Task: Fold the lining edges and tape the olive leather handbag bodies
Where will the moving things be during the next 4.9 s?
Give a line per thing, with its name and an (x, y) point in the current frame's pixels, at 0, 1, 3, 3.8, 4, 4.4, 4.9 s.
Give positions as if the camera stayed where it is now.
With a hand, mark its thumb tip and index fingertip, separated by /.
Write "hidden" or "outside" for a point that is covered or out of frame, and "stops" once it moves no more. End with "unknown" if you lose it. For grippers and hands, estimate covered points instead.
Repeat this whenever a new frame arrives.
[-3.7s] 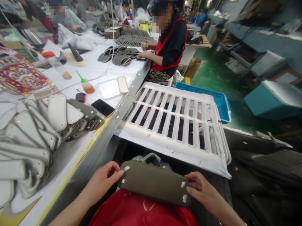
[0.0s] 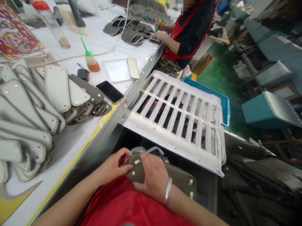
olive leather handbag body: (161, 179) (163, 175) (164, 177) (165, 186) (167, 184) (170, 184) (162, 178)
left hand: (131, 166)/(130, 160) (132, 165)/(125, 172) unknown
right hand: (134, 179)/(138, 159) (131, 178)/(137, 156) (205, 190)/(205, 195) (202, 197)/(202, 203) (201, 193)/(205, 203) (197, 190)/(200, 182) (150, 193)/(158, 162)

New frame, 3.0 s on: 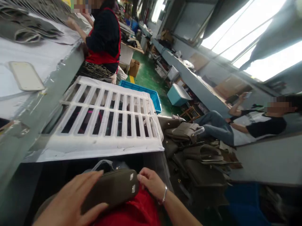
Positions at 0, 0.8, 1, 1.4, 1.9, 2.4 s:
olive leather handbag body: (97, 193) (93, 205) (96, 200) (100, 197) (90, 198) (78, 205)
right hand: (138, 174)/(140, 178) (137, 182)/(140, 187) (136, 179)/(142, 185) (134, 179)/(137, 169) outside/(84, 182) outside/(44, 194)

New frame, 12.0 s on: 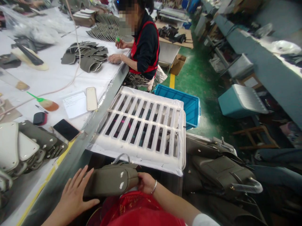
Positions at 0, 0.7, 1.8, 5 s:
olive leather handbag body: (111, 181) (108, 181) (69, 173) hidden
left hand: (95, 194)/(92, 169) (114, 190)/(119, 171) (49, 183)/(48, 168) unknown
right hand: (137, 175)/(136, 177) (139, 165)/(130, 171) (126, 169)/(127, 170) unknown

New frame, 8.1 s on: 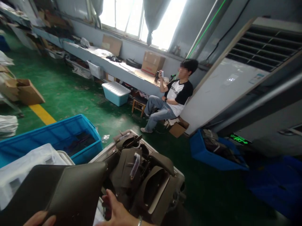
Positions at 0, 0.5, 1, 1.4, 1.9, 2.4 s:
olive leather handbag body: hidden (131, 184) (199, 178) (182, 155) (154, 137) (101, 141)
right hand: outside/(106, 189) (154, 194)/(152, 172) (211, 188)/(227, 179) (186, 167)/(200, 154) (159, 145)/(167, 132) (113, 143)/(104, 132)

